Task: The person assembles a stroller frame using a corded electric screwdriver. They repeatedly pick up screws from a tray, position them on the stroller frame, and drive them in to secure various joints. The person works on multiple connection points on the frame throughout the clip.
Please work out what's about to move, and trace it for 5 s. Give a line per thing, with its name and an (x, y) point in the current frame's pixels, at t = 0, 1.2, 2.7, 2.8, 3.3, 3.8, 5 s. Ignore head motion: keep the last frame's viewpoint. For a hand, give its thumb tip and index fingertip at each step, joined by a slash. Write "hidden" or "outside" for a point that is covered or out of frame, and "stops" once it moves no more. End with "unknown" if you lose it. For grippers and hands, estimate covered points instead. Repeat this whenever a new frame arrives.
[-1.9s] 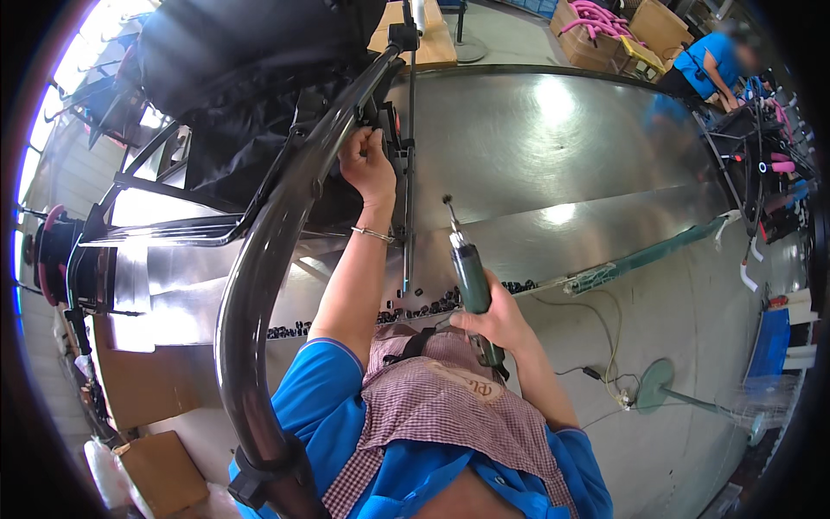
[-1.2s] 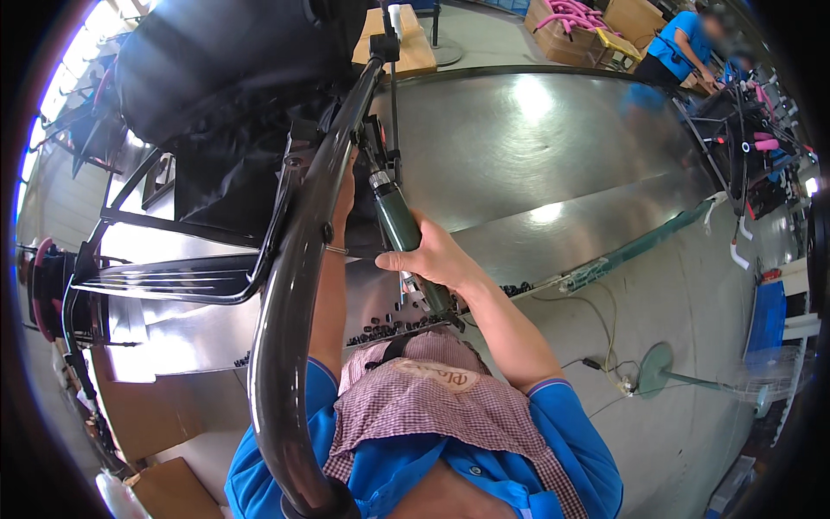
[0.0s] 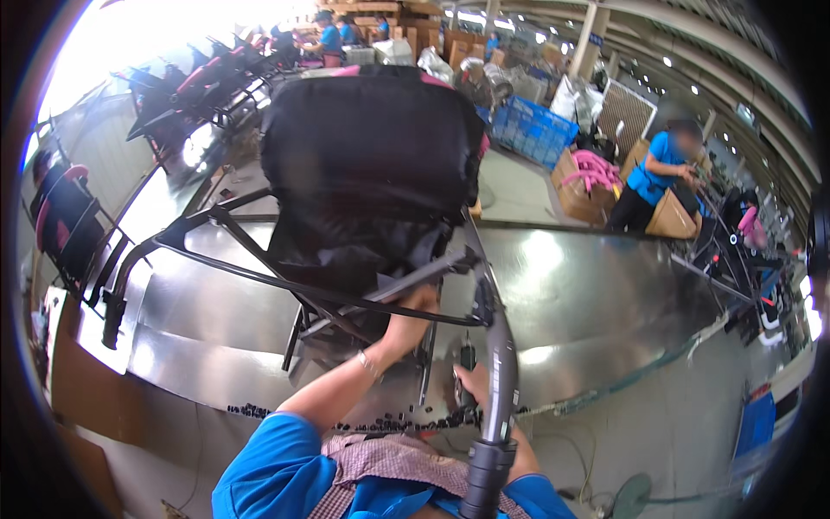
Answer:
green corded electric screwdriver: (467, 372) (358, 414) (442, 370) (444, 378) (441, 433) (432, 436) (403, 437)
black and pink stroller frame: (363, 227) (286, 270) (170, 255) stops
left hand: (438, 310)/(438, 305) (150, 450)/(137, 423) (299, 379)/(301, 373) (327, 397)/(330, 393) (348, 425)/(351, 422) (352, 425)/(358, 422) (361, 390)/(368, 393)
right hand: (460, 367)/(469, 368) (509, 505)/(461, 497) (442, 370)/(449, 378) (451, 371)/(444, 379) (446, 436)/(441, 436) (432, 442)/(430, 438) (392, 454)/(406, 441)

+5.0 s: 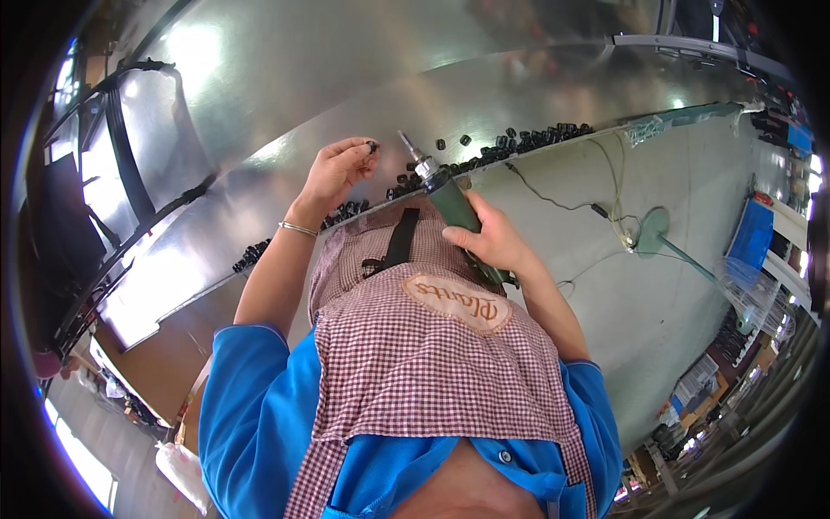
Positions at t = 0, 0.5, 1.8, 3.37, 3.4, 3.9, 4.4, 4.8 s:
green corded electric screwdriver: (454, 210) (451, 217) (618, 265) (681, 237) (671, 236) (694, 236) (598, 27) outside
screw with black plastic clip: (372, 147) (375, 134) (649, 199) outside outside hidden hidden hidden
left hand: (365, 147)/(376, 147) (363, 128)/(382, 134) (764, 63)/(751, 47) outside outside unknown
right hand: (444, 236)/(453, 203) (438, 267)/(451, 200) (582, 267)/(595, 252) (618, 200)/(584, 135) (611, 198)/(574, 134) (568, 212)/(481, 56) (412, 26)/(411, 1) outside

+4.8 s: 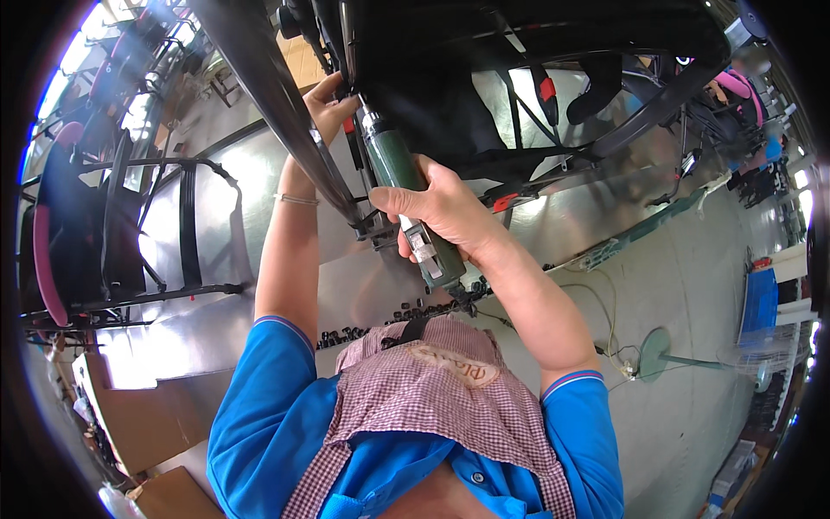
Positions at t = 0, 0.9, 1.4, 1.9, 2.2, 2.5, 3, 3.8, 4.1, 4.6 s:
green corded electric screwdriver: (403, 188) (396, 186) (437, 215) (524, 314) (524, 332) (514, 330) (487, 332) (530, 327) (569, 304) (578, 301)
black and pink stroller frame: (467, 75) (465, 67) (410, 184) (410, 184) (410, 184) (410, 184) (410, 184) (410, 184) (410, 184) (416, 54)
screw with black plastic clip: hidden hidden hidden hidden hidden hidden (416, 276) (485, 246) (545, 200) (549, 203)
left hand: (357, 96)/(353, 77) (350, 84)/(352, 81) (303, 126)/(309, 118) (422, 294)/(425, 290) (396, 305)/(397, 300) (386, 321)/(388, 320) (408, 273)/(413, 274) (484, 230)/(486, 232) (545, 94)/(525, 54) (531, 84)/(519, 63)
right hand: (377, 191)/(390, 182) (358, 191)/(384, 174) (407, 233)/(405, 192) (524, 362)/(511, 289) (520, 363)/(515, 312) (507, 361)/(504, 308) (485, 376)/(480, 309) (528, 375)/(517, 295) (559, 358)/(560, 272) (574, 356)/(563, 271)

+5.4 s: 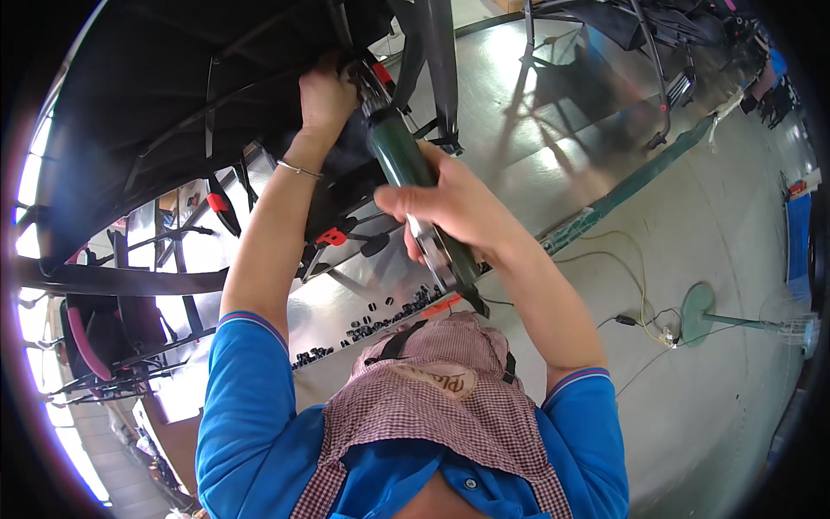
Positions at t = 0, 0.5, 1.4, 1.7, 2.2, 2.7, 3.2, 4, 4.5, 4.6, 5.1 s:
green corded electric screwdriver: (412, 179) (402, 158) (400, 153) (402, 154) (395, 151) (402, 239) (452, 323) (449, 344) (471, 297) (504, 236) (430, 210)
black and pink stroller frame: (259, 110) (263, 113) (266, 106) (265, 102) (265, 101) (299, 195) (292, 120) (292, 120) (292, 120) (292, 120) (227, 176)
screw with black plastic clip: hidden hidden hidden hidden hidden hidden hidden (394, 273) (462, 176) hidden hidden
left hand: (353, 59)/(346, 50) (348, 62)/(349, 47) (350, 64)/(349, 49) (353, 66)/(355, 59) (353, 62)/(351, 49) (323, 99)/(322, 68) (396, 305)/(400, 299) (388, 269)/(392, 269) (276, 297)/(285, 294) (224, 298)/(223, 290) (170, 315)/(180, 322)
right hand: (380, 196)/(395, 171) (362, 149)/(390, 150) (354, 155)/(387, 141) (358, 155)/(389, 143) (345, 146)/(382, 136) (359, 228)/(380, 200) (445, 372)/(448, 299) (440, 386)/(441, 321) (472, 310)/(463, 273) (510, 227)/(500, 199) (442, 156)/(405, 155)

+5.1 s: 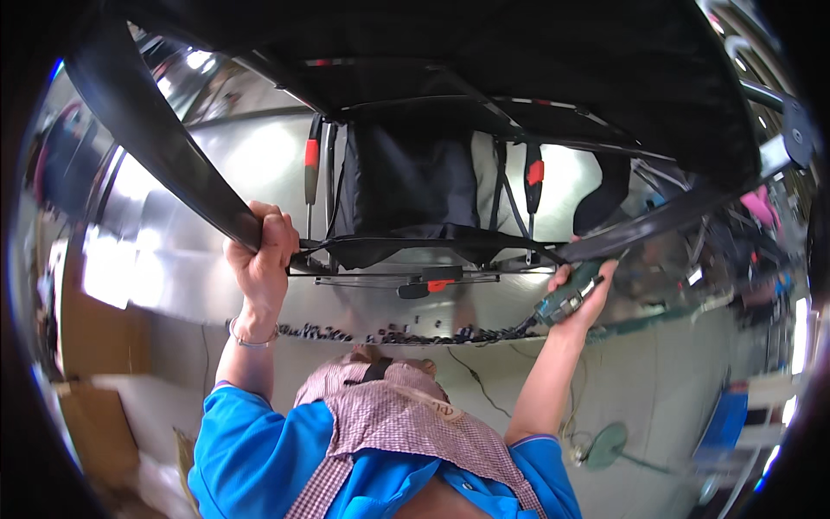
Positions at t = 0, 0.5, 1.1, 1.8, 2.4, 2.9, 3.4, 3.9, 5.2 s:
green corded electric screwdriver: (577, 285) (279, 246) (484, 285) (615, 393) (632, 393) (662, 379) (690, 359) (533, 384) (358, 351)
black and pink stroller frame: (421, 130) (151, 155) (151, 131) hidden hidden (130, 158) stops
black and pink stroller frame: (719, 249) (719, 249) (719, 249) (719, 249) (737, 256) (746, 250) (671, 237) (540, 140) (155, 162)
screw with black plastic clip: hidden hidden (519, 199) (644, 362) (668, 370) (730, 372) (666, 345) (567, 305) (364, 271)
left hand: (272, 215)/(276, 232) (99, 259)/(86, 251) (189, 193)/(178, 193) (673, 258)/(673, 244) (652, 181)/(646, 187) (583, 163)/(578, 170) (502, 172)/(515, 167) (388, 40)/(400, 46) (358, 95)/(358, 92)
right hand: (615, 263)/(577, 239) (274, 227)/(272, 222) (507, 274)/(474, 255) (623, 399)/(609, 379) (635, 390)/(635, 379) (668, 375)/(681, 362) (691, 354)/(713, 336) (517, 397)/(532, 370) (342, 368)/(356, 350)

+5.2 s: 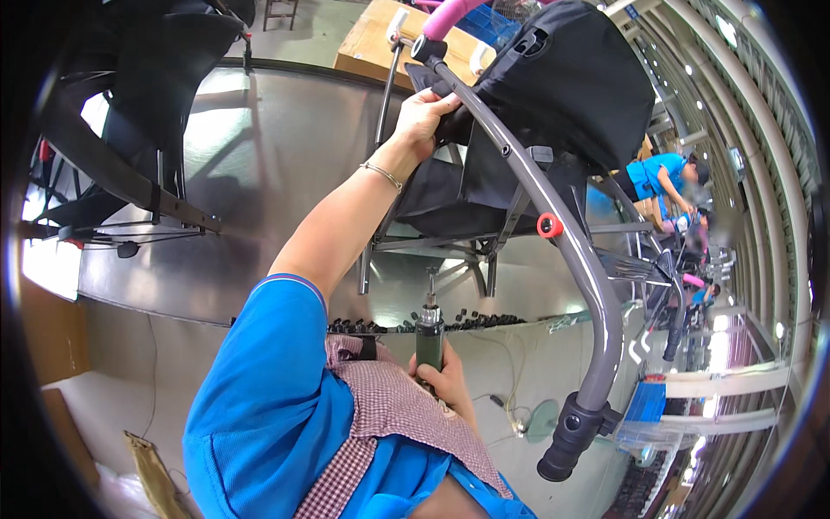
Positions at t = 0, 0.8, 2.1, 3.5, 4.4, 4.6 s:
green corded electric screwdriver: (429, 348) (463, 342) (456, 251) (477, 243) (409, 350) (406, 350)
black and pink stroller frame: (512, 162) (511, 162) (530, 163) (530, 176) (498, 206) (498, 206)
screw with black plastic clip: (432, 270) (473, 255) (461, 131) hidden hidden hidden
screw with black plastic clip: hidden hidden hidden hidden (357, 281) (367, 266)
left hand: (459, 97)/(460, 94) (478, 119)/(463, 105) (477, 125)/(477, 110) (476, 130)/(477, 119) (352, 282)/(353, 287) (363, 260)/(368, 264)
right hand: (417, 366)/(422, 346) (449, 359)/(454, 338) (483, 250)/(441, 214) (517, 238)/(457, 209) (393, 377)/(406, 316) (386, 386)/(398, 322)

